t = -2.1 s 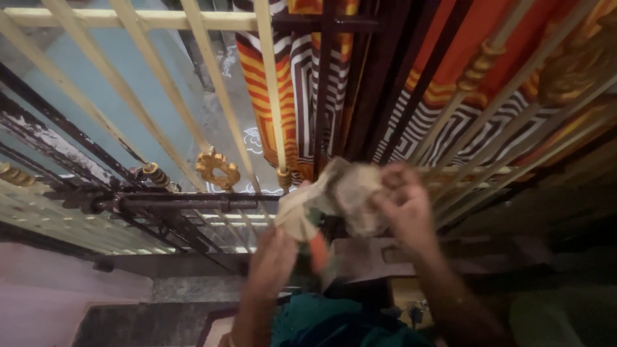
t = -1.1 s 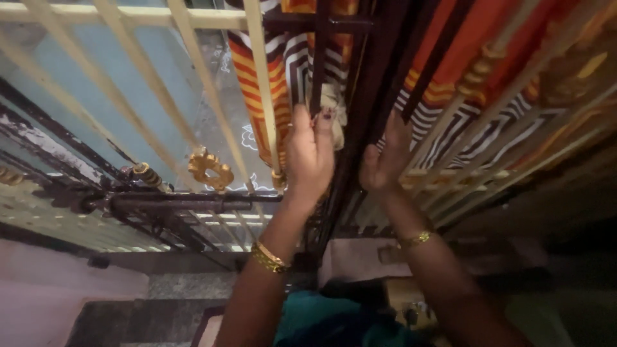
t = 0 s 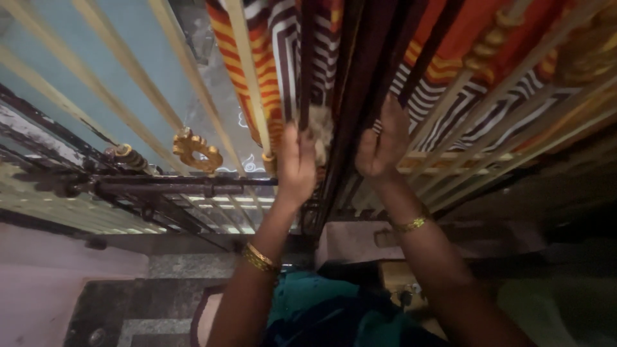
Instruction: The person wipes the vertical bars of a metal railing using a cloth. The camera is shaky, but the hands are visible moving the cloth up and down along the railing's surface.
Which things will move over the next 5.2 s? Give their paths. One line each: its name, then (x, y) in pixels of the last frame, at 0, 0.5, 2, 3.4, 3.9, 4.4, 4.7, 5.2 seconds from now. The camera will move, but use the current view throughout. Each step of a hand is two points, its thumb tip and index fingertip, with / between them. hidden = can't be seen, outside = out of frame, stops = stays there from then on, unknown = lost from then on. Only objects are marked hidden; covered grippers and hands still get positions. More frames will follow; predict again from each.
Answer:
crumpled beige cloth: (318, 133) (317, 135) (307, 199) (274, 201) (284, 188) (285, 190) (288, 189) (280, 198)
left hand: (308, 134)/(315, 122) (310, 141)/(307, 132) (311, 197)/(300, 185) (288, 217)/(263, 199) (287, 186)/(275, 180) (288, 189)/(280, 184) (288, 185)/(282, 178) (286, 208)/(276, 193)

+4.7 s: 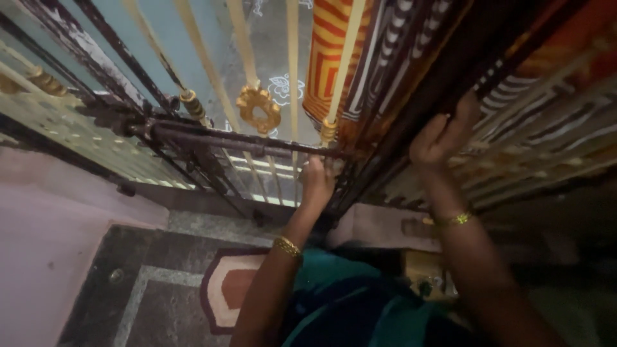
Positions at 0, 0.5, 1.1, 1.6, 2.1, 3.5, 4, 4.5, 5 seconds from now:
crumpled beige cloth: (328, 166) (316, 174) (285, 176) (292, 170) (293, 176) hidden hidden hidden hidden
left hand: (329, 161)/(323, 154) (320, 185)/(313, 168) (291, 176)/(272, 172) (290, 172)/(289, 160) (298, 188)/(295, 174) unknown
right hand: (442, 114)/(461, 82) (440, 115)/(459, 85) (439, 117)/(454, 85) (436, 123)/(456, 95) (433, 118)/(442, 89) unknown

